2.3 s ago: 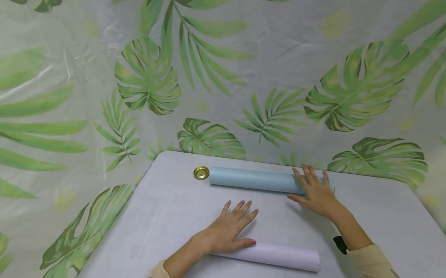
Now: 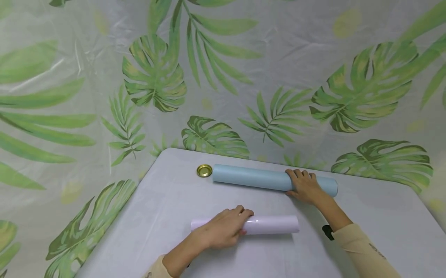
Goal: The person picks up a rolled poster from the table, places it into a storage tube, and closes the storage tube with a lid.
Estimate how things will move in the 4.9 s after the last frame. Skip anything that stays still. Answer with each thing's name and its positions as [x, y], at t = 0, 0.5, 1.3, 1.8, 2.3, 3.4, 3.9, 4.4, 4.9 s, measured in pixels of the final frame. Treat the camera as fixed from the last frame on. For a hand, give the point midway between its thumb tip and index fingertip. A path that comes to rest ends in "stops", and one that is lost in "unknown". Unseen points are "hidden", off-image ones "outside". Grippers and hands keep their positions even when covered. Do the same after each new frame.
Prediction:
rolled lilac poster: [245, 225] [222, 197] [170, 174] [172, 177] [182, 181] [193, 186] [196, 187] [199, 189] [201, 188]
light blue storage tube: [275, 180] [278, 178] [320, 186] [324, 193] [314, 194] [303, 197] [293, 198] [291, 198] [294, 197]
left hand: [252, 222] [228, 191] [180, 170] [182, 172] [191, 177] [202, 182] [207, 184] stops
right hand: [287, 181] [291, 180] [332, 189] [337, 197] [326, 197] [315, 200] [306, 201] [305, 199] [309, 199]

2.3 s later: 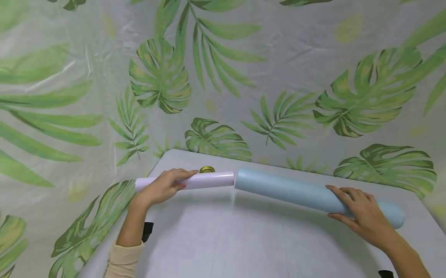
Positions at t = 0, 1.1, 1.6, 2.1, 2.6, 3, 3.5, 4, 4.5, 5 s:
rolled lilac poster: [185, 181] [196, 187] [200, 188] [203, 190] [205, 189] [208, 186] [213, 180] stops
light blue storage tube: [317, 197] [306, 199] [296, 201] [294, 201] [297, 200] [301, 201] [308, 199] [308, 199] [307, 201] [301, 201]
left hand: [195, 178] [205, 183] [210, 185] [213, 185] [213, 186] [207, 180] [170, 166] [178, 165] [180, 166] [187, 168]
right hand: [329, 201] [318, 203] [309, 204] [308, 202] [311, 202] [314, 204] [322, 203] [322, 204] [321, 206] [316, 205]

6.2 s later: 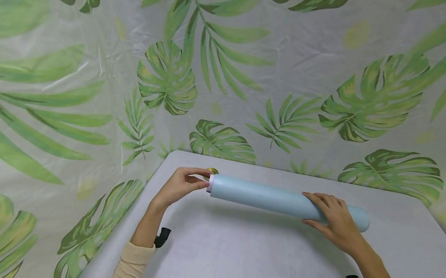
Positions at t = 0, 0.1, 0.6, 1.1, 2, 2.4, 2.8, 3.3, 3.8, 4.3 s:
light blue storage tube: [289, 202] [288, 202] [288, 203] [292, 202] [304, 200] stops
round gold lid: [212, 171] [212, 171] [212, 171] [212, 171] [212, 171] [212, 171] [214, 171] [220, 161] [220, 165] [223, 167]
left hand: [214, 178] [215, 179] [217, 180] [217, 181] [212, 168] [214, 171] [217, 171] [223, 163] [224, 165] [229, 165]
right hand: [305, 207] [305, 207] [304, 208] [307, 207] [317, 205] stops

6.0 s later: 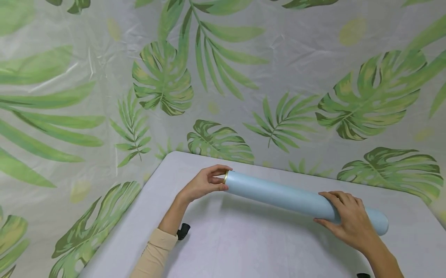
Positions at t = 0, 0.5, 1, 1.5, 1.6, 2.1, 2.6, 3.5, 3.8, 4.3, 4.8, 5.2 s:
light blue storage tube: [305, 202] [303, 202] [302, 203] [305, 202] [305, 203] [309, 204] [308, 205] [302, 207] [304, 210] [302, 215] stops
round gold lid: [226, 178] [226, 180] [225, 179] [227, 179] [226, 180] [227, 182] [227, 181] [222, 180] [224, 183] [222, 188] stops
left hand: [233, 178] [232, 177] [230, 177] [233, 177] [232, 178] [234, 181] [233, 180] [226, 180] [229, 184] [228, 191] stops
right hand: [318, 208] [316, 207] [314, 206] [317, 207] [317, 208] [321, 208] [317, 209] [310, 212] [311, 215] [306, 217] stops

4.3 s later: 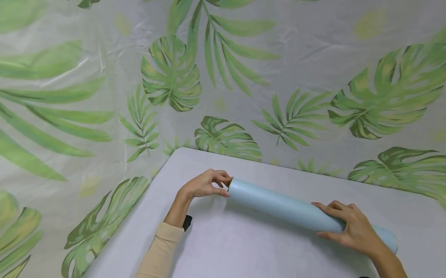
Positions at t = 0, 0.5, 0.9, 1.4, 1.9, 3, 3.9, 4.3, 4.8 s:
light blue storage tube: [311, 215] [311, 214] [313, 215] [311, 217] [308, 217] [307, 224] [311, 226] [305, 218] [293, 207]
right hand: [315, 218] [316, 217] [316, 216] [314, 219] [314, 218] [309, 222] [312, 223] [307, 215] [298, 206]

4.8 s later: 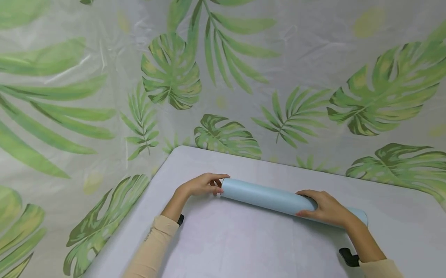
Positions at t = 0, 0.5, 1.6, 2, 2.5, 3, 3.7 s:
right hand: [297, 202] [299, 199] [318, 202] [344, 207] [345, 210] [347, 208] [347, 207]

